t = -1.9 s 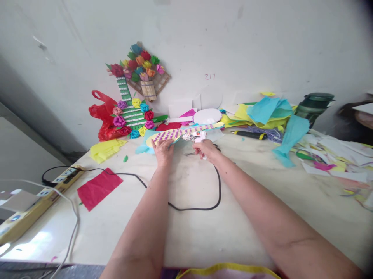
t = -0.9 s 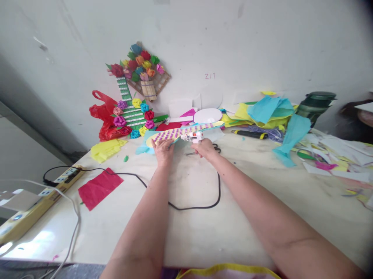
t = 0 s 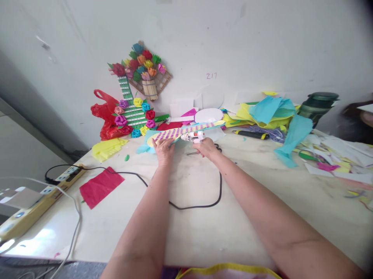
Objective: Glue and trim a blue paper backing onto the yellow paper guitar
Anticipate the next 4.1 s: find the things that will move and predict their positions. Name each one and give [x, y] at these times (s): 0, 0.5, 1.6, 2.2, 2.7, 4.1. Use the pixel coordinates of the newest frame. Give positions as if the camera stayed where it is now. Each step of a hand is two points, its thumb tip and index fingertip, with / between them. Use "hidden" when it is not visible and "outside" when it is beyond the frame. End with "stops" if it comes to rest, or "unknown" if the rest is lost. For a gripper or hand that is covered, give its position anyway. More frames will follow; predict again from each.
white hot glue gun: [195, 137] [196, 137] [198, 136] [199, 135] [202, 134] [197, 143]
left hand: [173, 143]/[175, 141] [173, 143]/[176, 142] [174, 142]/[176, 141] [174, 143]/[176, 141] [178, 147]/[184, 143] [175, 144]/[169, 132]

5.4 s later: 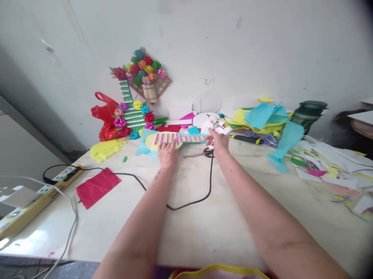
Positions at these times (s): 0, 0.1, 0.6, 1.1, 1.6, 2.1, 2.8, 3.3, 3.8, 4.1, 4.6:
yellow paper guitar with blue backing: [172, 140] [172, 140] [173, 139] [172, 140] [171, 140] [171, 139] [171, 140] [170, 139] [167, 125] [178, 127] [183, 126]
white hot glue gun: [217, 126] [218, 125] [221, 125] [206, 131] [203, 131] [213, 127] [226, 149] [220, 148] stops
left hand: [176, 150]/[177, 139] [176, 149]/[177, 139] [154, 133]/[155, 136] [153, 143]/[149, 148] [152, 144]/[148, 147] [157, 145]/[154, 146] [157, 148]/[154, 146] [155, 148]/[153, 145] [160, 141]/[156, 139] [172, 141]/[169, 139] [160, 140]/[167, 143]
right hand: [210, 129]/[210, 131] [209, 129]/[210, 131] [211, 132]/[212, 133] [199, 138]/[200, 140] [198, 139]/[200, 141] [213, 135]/[216, 135] [230, 152]/[234, 152] [211, 141]/[212, 144] unknown

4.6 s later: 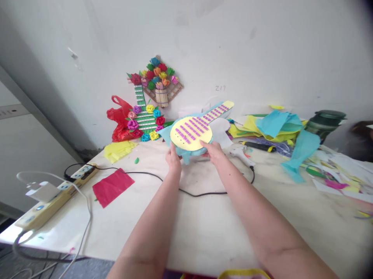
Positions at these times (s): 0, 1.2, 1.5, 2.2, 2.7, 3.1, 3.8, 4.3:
yellow paper guitar with blue backing: [196, 131] [198, 136] [198, 138] [196, 139] [193, 140] [188, 138] stops
small green paper leaf: hidden hidden hidden hidden hidden [183, 148] [189, 146] [194, 140]
left hand: [173, 143]/[179, 146] [180, 146]/[168, 137] [181, 146]/[175, 139] [180, 148]/[179, 142] [178, 147]/[177, 143] [180, 146]/[178, 145] [187, 146]/[185, 145] [186, 147]/[184, 145]
right hand: [200, 141]/[202, 143] [205, 142]/[207, 142] [206, 141]/[207, 141] [205, 141]/[205, 140] [203, 143]/[204, 141] [204, 138]/[204, 139] [191, 151]/[190, 151] [197, 139]/[195, 139]

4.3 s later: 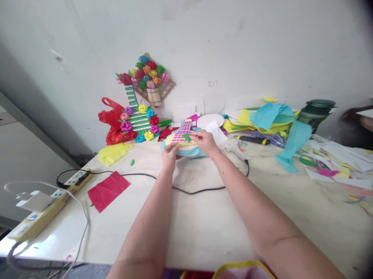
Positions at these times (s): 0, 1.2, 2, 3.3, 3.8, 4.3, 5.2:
small green paper leaf: [187, 138] [287, 147] stops
left hand: [179, 145]/[178, 144] [173, 149]/[174, 147] [189, 155]/[195, 146] [185, 150]/[186, 149] [182, 148]/[179, 144] [185, 150]/[183, 149] [182, 145]/[187, 163]
right hand: [190, 137]/[188, 137] [196, 146]/[197, 146] [194, 146]/[196, 146] [192, 142]/[193, 146] [205, 150]/[200, 146] [191, 148]/[188, 148] unknown

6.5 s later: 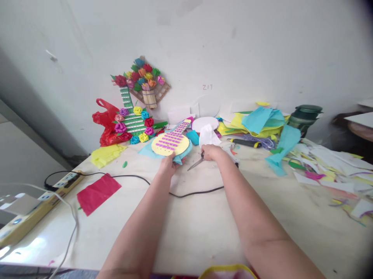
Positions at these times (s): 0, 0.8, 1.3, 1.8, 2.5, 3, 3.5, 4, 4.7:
black-handled scissors: [201, 160] [200, 157] [201, 149] [187, 149] [182, 154] [177, 152] [176, 151] [175, 152] [171, 153]
left hand: [175, 153]/[172, 150] [173, 148]/[172, 146] [173, 151]/[171, 150] [170, 153]/[170, 152] [169, 155]/[173, 153] [168, 155]/[173, 153] [167, 156]/[170, 153] [165, 157]/[168, 155] [163, 157]/[166, 156]
right hand: [206, 158]/[202, 152] [208, 161]/[202, 157] [199, 154]/[202, 155] [192, 156]/[187, 152] [184, 155]/[187, 160] [177, 154]/[181, 158] [176, 156]/[180, 157] [175, 156]/[179, 158] [171, 159]/[175, 159]

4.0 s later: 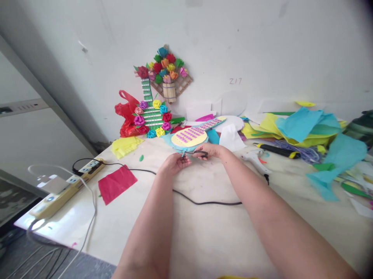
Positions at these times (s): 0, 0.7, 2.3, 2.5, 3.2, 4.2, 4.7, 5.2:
black-handled scissors: [196, 154] [192, 154] [214, 143] [215, 144] [225, 153] [224, 161] [224, 161] [221, 162]
left hand: [183, 156]/[185, 154] [180, 156]/[184, 155] [193, 144]/[190, 152] [201, 141]/[199, 152] [202, 145]/[201, 153] [205, 148]/[212, 150] [200, 146]/[200, 145] [188, 144]/[192, 144]
right hand: [193, 157]/[197, 158] [189, 159]/[192, 159] [207, 146]/[211, 145] [208, 149]/[212, 145] [220, 157]/[226, 154] [222, 142]/[222, 146] [267, 142]/[268, 142] [217, 155]/[220, 152]

